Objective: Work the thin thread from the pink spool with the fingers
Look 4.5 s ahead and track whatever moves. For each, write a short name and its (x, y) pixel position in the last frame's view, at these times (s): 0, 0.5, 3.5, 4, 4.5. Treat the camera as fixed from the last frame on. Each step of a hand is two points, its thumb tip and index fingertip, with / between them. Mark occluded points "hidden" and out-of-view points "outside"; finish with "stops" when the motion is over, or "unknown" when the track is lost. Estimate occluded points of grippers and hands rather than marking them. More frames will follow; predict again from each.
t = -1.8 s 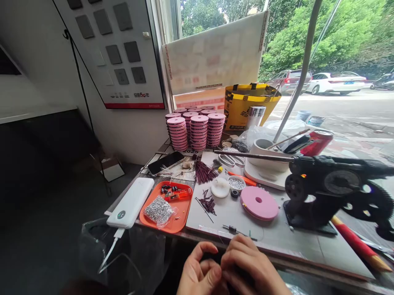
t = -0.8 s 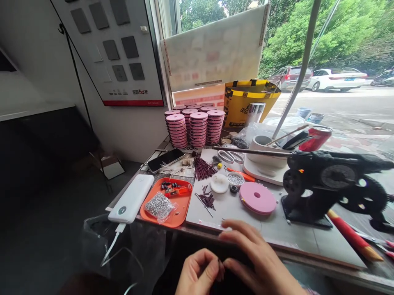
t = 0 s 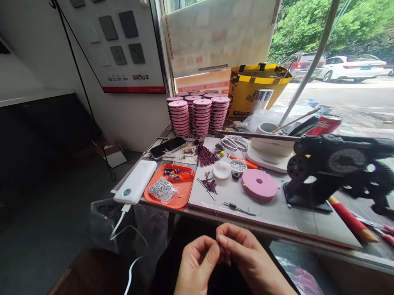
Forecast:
thin thread: (218, 236) (219, 237) (256, 237) (274, 234) (263, 219)
small black needle tool: (236, 208) (236, 208) (236, 208) (236, 208) (246, 214)
left hand: (221, 244)/(224, 259) (225, 249)/(230, 259) (261, 236)/(259, 239) (267, 239)/(273, 249) (260, 225)/(264, 233)
right hand: (218, 237)/(218, 242) (218, 239)/(219, 245) (278, 256)/(269, 241) (272, 238)/(259, 229) (285, 231)/(273, 206)

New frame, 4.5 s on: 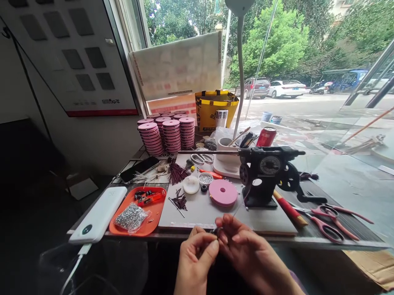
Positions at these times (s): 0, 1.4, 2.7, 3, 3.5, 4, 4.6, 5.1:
thin thread: (220, 233) (228, 239) (212, 218) (219, 220) (250, 249) (245, 247) (212, 228) (239, 244)
small black needle tool: (214, 230) (223, 196) (225, 211) stops
left hand: (219, 239)/(224, 247) (225, 244)/(228, 255) (214, 228)/(224, 231) (218, 232)/(228, 233) (248, 262)/(241, 263) (241, 260)/(243, 272) (215, 248)/(229, 249) (240, 259)/(233, 257)
right hand: (236, 240)/(227, 218) (237, 252)/(229, 253) (218, 216)/(214, 222) (220, 217)/(216, 221) (262, 278)/(252, 279) unknown

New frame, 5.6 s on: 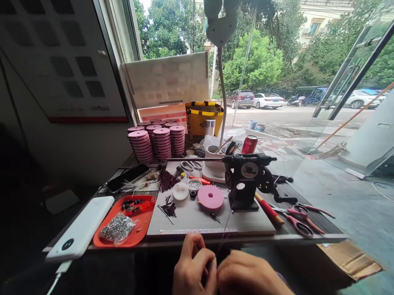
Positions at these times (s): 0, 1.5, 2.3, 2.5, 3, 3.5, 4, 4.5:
thin thread: (220, 246) (207, 244) (188, 239) (205, 244) (193, 240) (205, 241) (207, 243) (196, 242)
left hand: (212, 257)/(218, 269) (202, 250)/(205, 255) (198, 257)/(208, 249) (202, 253)/(204, 257) (198, 253)/(206, 253) (201, 253)/(199, 250) (201, 254)/(198, 247) (200, 252)/(204, 261)
right hand: (216, 280)/(220, 290) (201, 245)/(197, 249) (181, 233)/(186, 235) (206, 254)/(202, 259) (188, 254)/(195, 267) (209, 261)/(202, 266) (207, 279)/(206, 277) (191, 259)/(198, 275)

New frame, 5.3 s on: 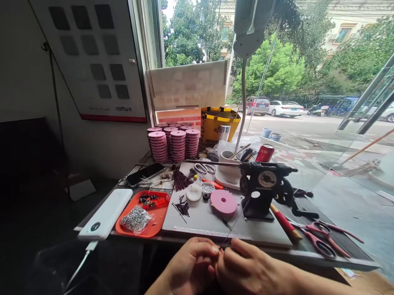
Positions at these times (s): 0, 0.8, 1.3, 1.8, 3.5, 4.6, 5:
thin thread: (224, 242) (221, 242) (228, 247) (228, 246) (241, 250) (239, 253) (237, 256)
left hand: (215, 252)/(212, 244) (215, 250)/(217, 256) (224, 257)/(220, 255) (218, 258)/(225, 270) (236, 266)/(237, 276) (237, 268)/(235, 273) (221, 281)/(234, 276)
right hand: (223, 270)/(219, 270) (222, 239)/(217, 244) (226, 266)/(224, 275) (224, 281)/outside (248, 278)/(252, 290) (240, 260)/(238, 263) (240, 262)/(237, 265)

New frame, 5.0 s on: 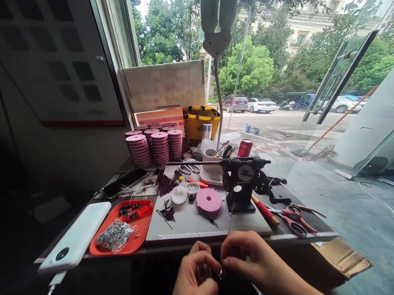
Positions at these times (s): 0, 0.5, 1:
left hand: (209, 289)/(221, 281) (226, 276)/(221, 276) (223, 271)/(218, 271)
right hand: (226, 265)/(223, 269) (227, 273)/(221, 278) (222, 289)/(218, 290)

